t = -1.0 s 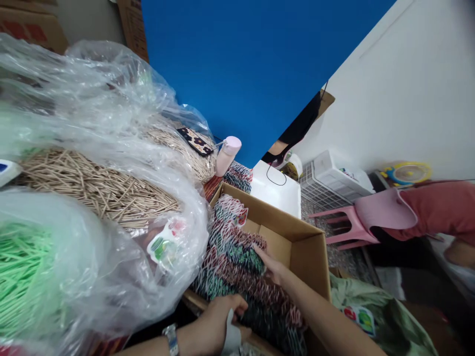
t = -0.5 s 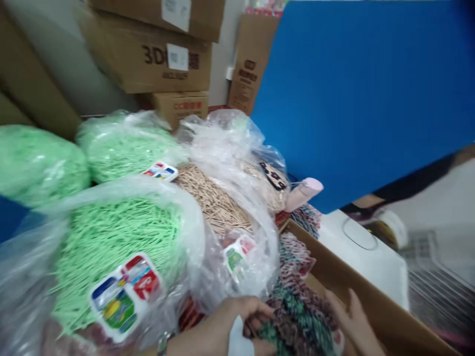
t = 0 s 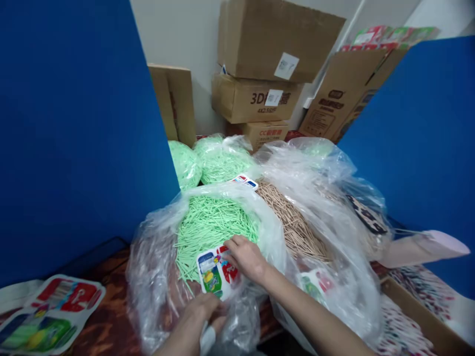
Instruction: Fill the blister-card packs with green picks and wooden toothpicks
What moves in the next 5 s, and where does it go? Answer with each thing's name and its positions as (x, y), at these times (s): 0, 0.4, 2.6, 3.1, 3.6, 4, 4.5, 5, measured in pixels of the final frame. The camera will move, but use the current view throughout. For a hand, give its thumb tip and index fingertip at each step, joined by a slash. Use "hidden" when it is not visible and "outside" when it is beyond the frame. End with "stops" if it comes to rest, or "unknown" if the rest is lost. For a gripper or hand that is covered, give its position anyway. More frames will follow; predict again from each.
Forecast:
soda-print blister card pack: (318, 286) (318, 286) (312, 331) (322, 313) (322, 316) (322, 321) stops
clear plastic bag of wooden toothpicks: (301, 242) (301, 242) (296, 232) (295, 230) (296, 230) (295, 232) (292, 228) (291, 227)
left hand: (220, 318)/(223, 312) (220, 317)/(224, 297) (293, 318)/(297, 311) (319, 293)/(321, 288) (316, 299)/(320, 299) (315, 302)/(321, 302) (311, 300)/(317, 301) (312, 301)/(316, 301)
right hand: (226, 255)/(225, 253) (232, 246)/(233, 249) (346, 250)/(348, 234) (327, 260)/(316, 250) (328, 248)/(321, 240) (321, 251)/(319, 247) (315, 256)/(313, 234) (314, 247)/(311, 236)

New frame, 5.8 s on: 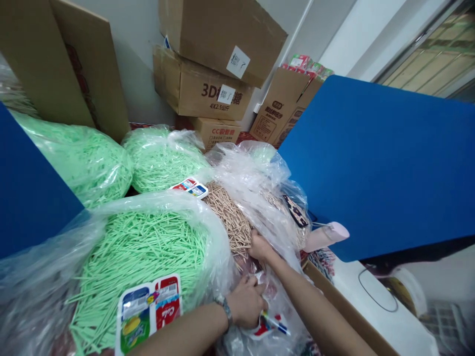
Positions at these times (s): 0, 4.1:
soda-print blister card pack: (267, 323) (236, 317)
left hand: (258, 320)/(262, 315) (235, 314)/(236, 294)
right hand: (252, 249)/(252, 236) (262, 244)/(258, 240)

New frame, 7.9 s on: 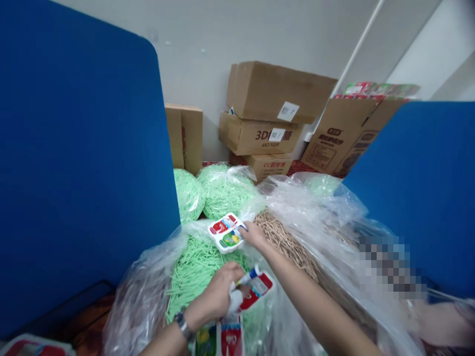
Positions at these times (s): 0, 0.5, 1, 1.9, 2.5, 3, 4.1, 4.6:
soda-print blister card pack: (251, 290) (231, 338) (230, 318) stops
clear plastic bag of wooden toothpicks: (297, 262) (297, 262) (304, 275) (301, 271) (298, 263) (300, 262) (304, 269) (302, 267)
clear plastic bag of green picks: (202, 277) (202, 277) (202, 277) (202, 277) (202, 277) (202, 277) (226, 278) (223, 281)
left hand: (247, 287)/(246, 291) (217, 328)/(224, 295) (286, 288)/(286, 288) (270, 294)/(273, 301) (292, 304)/(296, 307) (315, 346)/(314, 341) (253, 244)/(252, 234) (235, 261)/(239, 257)
right hand: (239, 229)/(239, 228) (275, 284)/(280, 253) (265, 318)/(262, 306) (279, 285)/(284, 259) (282, 284)/(279, 261) (290, 287)/(284, 261) (262, 258)/(264, 238) (269, 251)/(271, 234)

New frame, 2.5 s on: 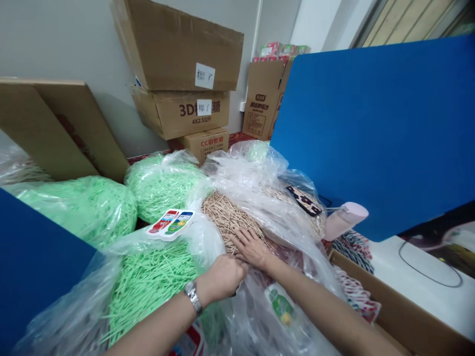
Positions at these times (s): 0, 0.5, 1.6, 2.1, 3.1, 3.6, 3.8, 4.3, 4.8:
clear plastic bag of wooden toothpicks: (239, 235) (240, 235) (245, 238) (242, 238) (243, 227) (254, 246) (256, 250) stops
clear plastic bag of green picks: (152, 287) (152, 287) (166, 292) (161, 298) (156, 293) (150, 298) stops
left hand: (238, 277)/(242, 277) (256, 306)/(256, 301) (194, 237)/(195, 226) (177, 265)/(181, 258) (215, 257)/(212, 254) (203, 254)/(208, 249) (205, 238)/(206, 225) (244, 298)/(242, 293) unknown
right hand: (235, 256)/(230, 236) (242, 255)/(234, 235) (205, 247)/(208, 224) (213, 236)/(214, 218) (249, 239)/(238, 242) (274, 292)/(265, 303) unknown

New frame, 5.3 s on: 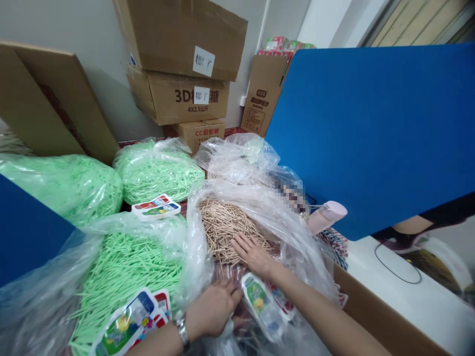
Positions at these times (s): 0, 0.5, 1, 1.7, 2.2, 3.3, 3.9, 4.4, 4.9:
left hand: (246, 321)/(246, 293) (213, 298)/(210, 285) (214, 298)/(208, 287) (206, 298)/(205, 291) (202, 297)/(204, 293) (232, 250)/(230, 218) (226, 256)/(230, 220) (230, 254)/(231, 222) (231, 254)/(230, 222)
right hand: (241, 260)/(231, 241) (208, 256)/(201, 229) (202, 247)/(196, 234) (201, 238)/(193, 235) (219, 228)/(214, 226) (238, 234)/(235, 220) (245, 238)/(247, 218) (230, 242)/(228, 233) (232, 237)/(230, 238)

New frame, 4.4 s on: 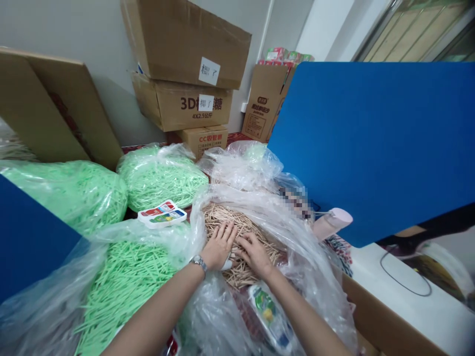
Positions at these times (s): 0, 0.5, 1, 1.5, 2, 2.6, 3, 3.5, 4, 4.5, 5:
left hand: (237, 262)/(237, 229) (237, 262)/(236, 228) (238, 260)/(236, 227) (235, 272)/(236, 261) (228, 316)/(218, 304) (231, 329)/(217, 311) (230, 325)/(217, 310) (261, 342)/(249, 300) (248, 319)/(254, 302) (243, 331)/(245, 324) (264, 338)/(269, 314)
right hand: (237, 250)/(234, 241) (239, 245)/(237, 245) (263, 233)/(260, 236) (255, 255)/(251, 244) (228, 283)/(225, 267) (228, 290)/(231, 281) (227, 282)/(225, 279) (248, 271)/(235, 256) (242, 281)/(229, 257) (228, 268)/(220, 244) (260, 256)/(256, 249)

